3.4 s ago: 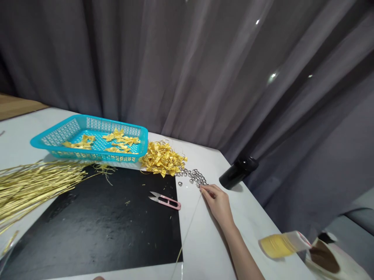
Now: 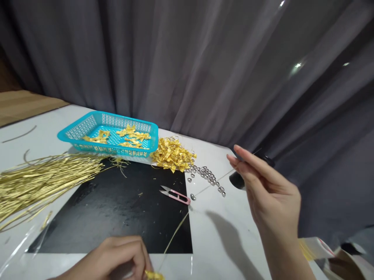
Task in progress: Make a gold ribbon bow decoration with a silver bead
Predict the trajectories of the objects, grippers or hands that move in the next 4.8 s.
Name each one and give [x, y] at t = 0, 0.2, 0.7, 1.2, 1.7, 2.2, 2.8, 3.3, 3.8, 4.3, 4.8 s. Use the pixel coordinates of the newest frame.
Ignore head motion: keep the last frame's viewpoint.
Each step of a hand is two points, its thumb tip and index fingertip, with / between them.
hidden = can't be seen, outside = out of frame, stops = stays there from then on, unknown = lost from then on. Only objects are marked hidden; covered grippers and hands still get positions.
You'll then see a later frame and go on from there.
gold ribbon bow: hidden [155, 261] [153, 257] [153, 257] [153, 235] [154, 234] stops
silver bead: [193, 197] [164, 212] [151, 245] [152, 249] [150, 230] [149, 229] [149, 227] [149, 228] [149, 228] [149, 227] [152, 224]
gold thread with needle: [186, 215] [174, 204] [204, 184] [210, 176] [210, 178] [161, 209] [159, 207] [159, 207] [159, 207] [159, 206] [164, 247]
right hand: [240, 166]/[242, 151] [240, 150]/[242, 138] unknown

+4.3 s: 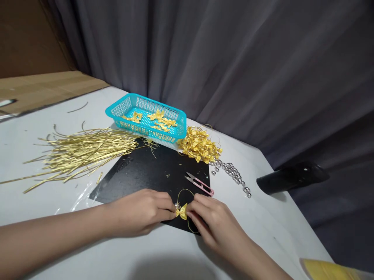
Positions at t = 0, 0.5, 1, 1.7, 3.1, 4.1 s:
gold ribbon bow: [182, 212] [182, 214] [183, 214] [182, 212] [183, 202] [183, 198]
gold thread with needle: [186, 190] [191, 227] [192, 226] [192, 223] [190, 217] [185, 191]
left hand: [165, 216]/[180, 221] [176, 214]/[176, 218] [171, 210]/[174, 213] [172, 206]/[174, 211] [175, 198]/[175, 205] [175, 197]/[175, 203]
right hand: [193, 210]/[189, 221] [192, 209]/[190, 219] [187, 206]/[190, 215] [186, 204]/[185, 211] [186, 195]/[184, 193] [184, 214]/[174, 213]

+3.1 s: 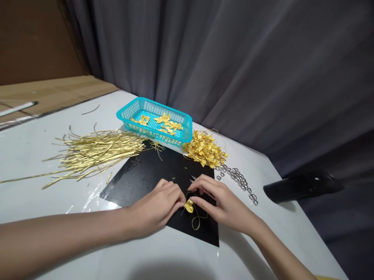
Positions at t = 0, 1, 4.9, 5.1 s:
gold ribbon bow: [189, 206] [189, 201] [172, 205] [169, 202]
gold thread with needle: [196, 222] [191, 195] [197, 235] [188, 224]
left hand: [181, 201]/[181, 209] [181, 200]/[181, 207] [170, 198]/[170, 201] [154, 187]/[156, 187]
right hand: [192, 199]/[190, 197] [190, 218]/[180, 216] [247, 198]/[245, 199] [212, 195]/[211, 198]

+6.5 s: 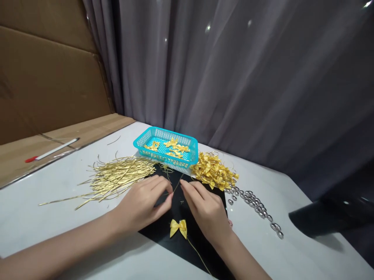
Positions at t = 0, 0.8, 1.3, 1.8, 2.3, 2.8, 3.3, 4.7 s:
gold wire strip: [177, 184] [183, 187] [177, 203] [177, 212] [178, 214] [172, 225] [171, 228] [175, 218]
left hand: [171, 193]/[170, 195] [176, 196]/[179, 209] [176, 202]/[172, 216] [178, 206]/[170, 202] [177, 209]/[173, 204] [175, 218]/[178, 205] [175, 221]/[179, 206] [173, 213]/[176, 216]
right hand: [186, 190]/[180, 185] [188, 202]/[179, 195] [180, 220]/[168, 214] unknown

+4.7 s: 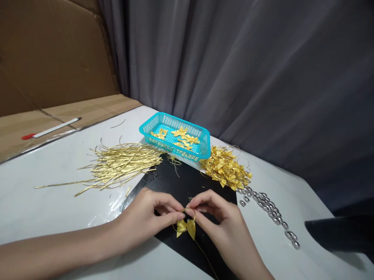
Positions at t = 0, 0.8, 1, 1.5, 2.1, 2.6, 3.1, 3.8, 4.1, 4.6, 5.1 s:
gold ribbon bow: [186, 228] [186, 228] [186, 228] [188, 232] [187, 236] [187, 231] [188, 233] [185, 232] [181, 231] [185, 232] [183, 228]
gold thread with needle: [206, 260] [206, 260] [206, 260] [194, 243] [203, 228] [202, 220] hidden hidden hidden [193, 220] [211, 210]
gold wire strip: [186, 222] [182, 232] [193, 233] [194, 264] [218, 238] [200, 248] [193, 246] [190, 245] [183, 242] [184, 247] [182, 242]
left hand: [184, 215]/[186, 218] [182, 220]/[182, 229] [187, 217]/[189, 212] [186, 228]/[182, 228] [190, 235]/[184, 232] [192, 230]/[182, 228] [195, 234]/[186, 231] [193, 233]/[183, 228] [188, 230]/[180, 223] [178, 236]/[174, 231] [175, 230]/[171, 228]
right hand: [189, 209]/[190, 211] [191, 217]/[187, 224] [196, 221]/[196, 229] [196, 253]/[198, 262] [210, 237]/[213, 238] [205, 230]/[207, 239] [194, 231]/[195, 239] [192, 228]/[192, 238] [192, 230]/[189, 237] [203, 215]/[199, 221] [257, 190]/[253, 189]

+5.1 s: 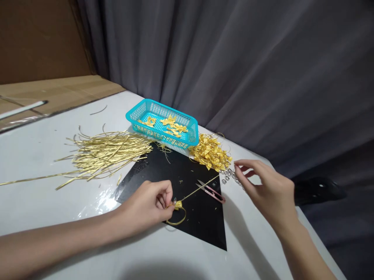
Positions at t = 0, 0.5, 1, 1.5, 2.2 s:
gold ribbon bow: [178, 205] [176, 202] [174, 197] [174, 192] [173, 177]
silver bead: [175, 201] [173, 197] [171, 193] [171, 187] [169, 175]
gold thread with needle: [202, 187] [215, 175] [222, 174] [224, 181] [181, 179]
gold wire strip: [176, 217] [175, 212] [173, 207] [173, 199] [172, 192]
left hand: [169, 209]/[166, 207] [168, 205]/[164, 204] [166, 200]/[162, 199] [167, 192]/[162, 193] [167, 180]/[160, 184]
right hand: [239, 167]/[235, 168] [266, 146]/[264, 147] [286, 141]/[313, 142] unknown

